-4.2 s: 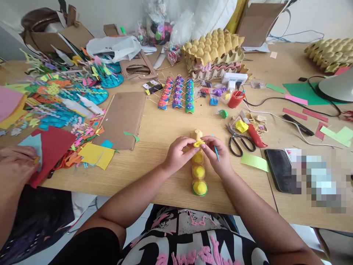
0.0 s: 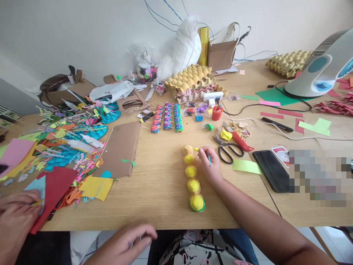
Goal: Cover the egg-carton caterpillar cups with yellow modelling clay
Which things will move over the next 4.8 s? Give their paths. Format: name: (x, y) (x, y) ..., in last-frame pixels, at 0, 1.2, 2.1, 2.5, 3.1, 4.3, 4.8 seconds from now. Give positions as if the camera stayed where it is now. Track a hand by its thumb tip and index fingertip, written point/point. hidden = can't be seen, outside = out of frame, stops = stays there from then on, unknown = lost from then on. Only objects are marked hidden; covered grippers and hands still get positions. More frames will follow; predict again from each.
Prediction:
small piece of yellow modelling clay: (197, 149) (195, 147) (191, 146) stops
thin blue sculpting tool: (209, 159) (208, 155) (204, 150) (202, 151) (201, 149) (203, 150) (203, 152)
left hand: (156, 243)/(164, 243) (187, 145)/(189, 142) (190, 146)/(190, 148) stops
right hand: (199, 149)/(198, 155) (194, 148)/(197, 148) (191, 144)/(193, 147) (189, 144)/(192, 149) (191, 143)/(193, 150) (192, 142)/(196, 153) (191, 143)/(196, 153)

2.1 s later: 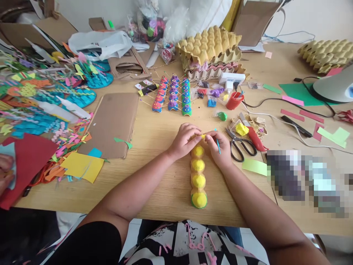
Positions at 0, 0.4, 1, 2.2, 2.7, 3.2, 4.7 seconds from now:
right hand: (205, 134)/(204, 138) (203, 135)/(203, 140) (206, 134)/(203, 141) (207, 133)/(207, 145) (207, 134)/(206, 145) (204, 135)/(205, 140) (202, 135)/(204, 140)

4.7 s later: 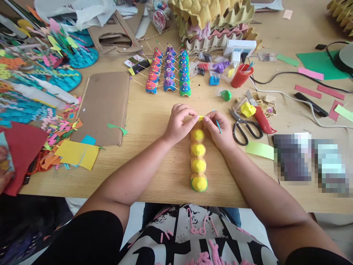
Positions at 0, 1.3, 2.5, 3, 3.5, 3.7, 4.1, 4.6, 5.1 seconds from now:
left hand: (199, 116)/(196, 118) (199, 115)/(198, 115) (196, 117)/(197, 113) (199, 119)/(198, 112) (198, 123)/(200, 114) (199, 123)/(200, 115) (198, 121)/(200, 113) (198, 118)/(200, 115) (199, 123)/(201, 115)

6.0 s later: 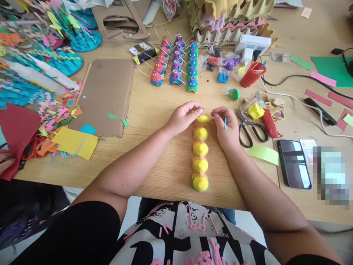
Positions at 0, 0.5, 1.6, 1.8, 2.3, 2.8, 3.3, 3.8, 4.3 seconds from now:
left hand: (202, 110)/(204, 109) (203, 120)/(204, 110) (204, 120)/(206, 110) (204, 120)/(206, 111) (205, 120)/(206, 110) (205, 119)/(208, 114) stops
right hand: (214, 114)/(213, 113) (210, 123)/(211, 112) (209, 119)/(212, 115) (210, 119)/(212, 114) (206, 118)/(211, 116) (205, 117)/(211, 117) (205, 119)/(211, 116) (204, 118)/(211, 113) (210, 115)/(216, 112)

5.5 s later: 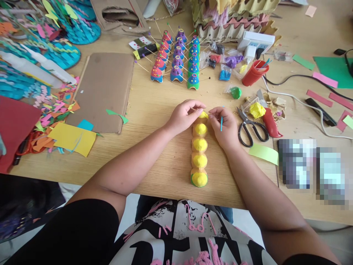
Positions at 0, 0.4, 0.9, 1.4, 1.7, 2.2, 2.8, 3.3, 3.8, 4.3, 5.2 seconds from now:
thin blue sculpting tool: (222, 123) (224, 123) (222, 123) (223, 122) (226, 122) (224, 122) (221, 122) (221, 122) (226, 122) (227, 119) (222, 116)
left hand: (201, 110)/(204, 108) (202, 110)/(205, 108) (202, 111)/(205, 108) (200, 109)/(204, 108) (201, 109)/(205, 108) (199, 110)/(205, 108) (205, 113)/(206, 110) (205, 113)/(206, 114) (205, 109)/(208, 110) (206, 120)/(210, 111) (206, 121)/(210, 111)
right hand: (206, 114)/(209, 114) (209, 111)/(210, 112) (204, 114)/(208, 113) (207, 112)/(214, 116) (213, 108)/(214, 113) (211, 110)/(210, 116) (207, 113)/(208, 113) (205, 112)/(209, 113) (213, 109)/(209, 112) (215, 112)/(220, 114) (208, 111)/(215, 115)

